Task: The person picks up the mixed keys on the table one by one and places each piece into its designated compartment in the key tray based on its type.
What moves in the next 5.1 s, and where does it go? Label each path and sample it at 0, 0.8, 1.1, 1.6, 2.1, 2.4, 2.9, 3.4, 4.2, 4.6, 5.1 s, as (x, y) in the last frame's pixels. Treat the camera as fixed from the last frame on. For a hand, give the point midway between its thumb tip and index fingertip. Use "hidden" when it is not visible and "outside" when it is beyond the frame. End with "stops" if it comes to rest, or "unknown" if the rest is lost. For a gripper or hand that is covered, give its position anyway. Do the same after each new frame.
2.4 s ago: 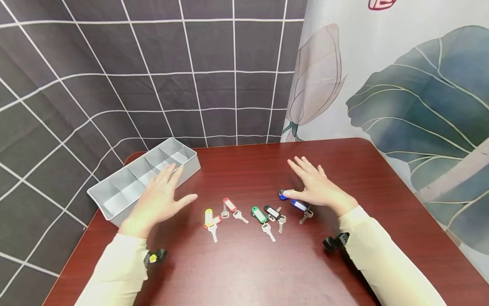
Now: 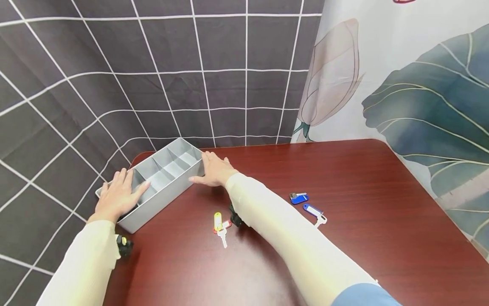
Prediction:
gray five-compartment tray: (154, 183) (159, 184) (163, 185) (176, 184) (196, 183) (206, 181) (222, 179) (240, 178) (253, 178) stops
left hand: (141, 176) (142, 174) (148, 175) (161, 173) unknown
right hand: (199, 166) (206, 171) (210, 174) (223, 178) (242, 181) unknown

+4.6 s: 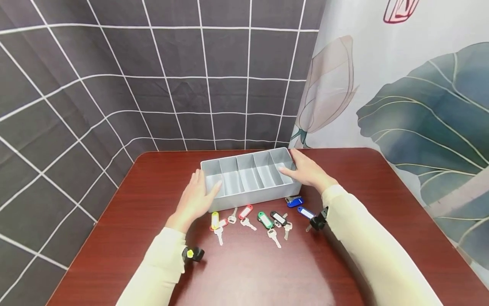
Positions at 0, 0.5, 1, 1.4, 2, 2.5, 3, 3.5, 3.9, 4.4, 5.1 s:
gray five-compartment tray: (250, 178) (251, 179) (256, 184) stops
left hand: (213, 175) (214, 178) (218, 181) (219, 183) (221, 185) unknown

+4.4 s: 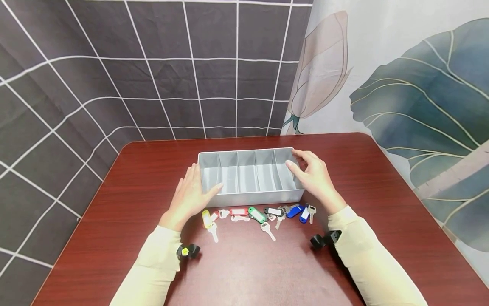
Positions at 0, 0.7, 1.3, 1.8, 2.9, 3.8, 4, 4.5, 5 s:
right hand: (293, 157) (280, 169) (269, 191) (265, 205) (266, 225) (265, 223) stops

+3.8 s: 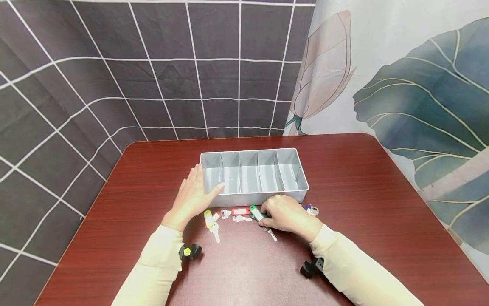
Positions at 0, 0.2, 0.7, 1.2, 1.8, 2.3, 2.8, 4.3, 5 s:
key with green tag: (261, 218) (260, 217) (258, 217) (257, 218) (258, 220) (257, 215) (258, 207) (277, 181) (290, 169)
right hand: (267, 224) (266, 223) (265, 220) (265, 220) (265, 220) (264, 217) (265, 209) (284, 180) (298, 167)

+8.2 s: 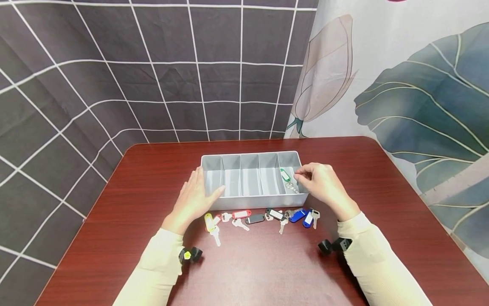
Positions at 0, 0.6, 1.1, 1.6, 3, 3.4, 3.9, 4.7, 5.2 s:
right hand: (298, 176) (287, 183) (273, 197) (262, 214) (260, 222) (265, 228) (269, 230) (269, 227) (267, 223)

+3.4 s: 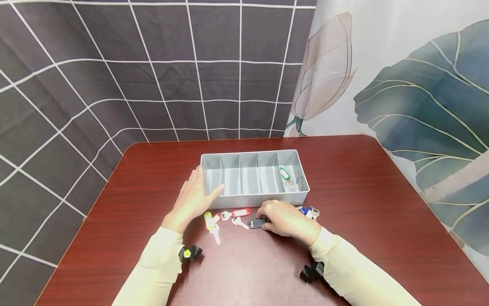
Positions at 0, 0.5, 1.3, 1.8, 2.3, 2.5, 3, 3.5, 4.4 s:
key with black tag: (258, 223) (257, 223) (257, 222) (257, 217) (259, 210) (259, 208) (259, 204) (258, 197) (264, 187)
right hand: (265, 227) (268, 228) (268, 225) (267, 222) (269, 218) (269, 215) (269, 209) (268, 202) (274, 190)

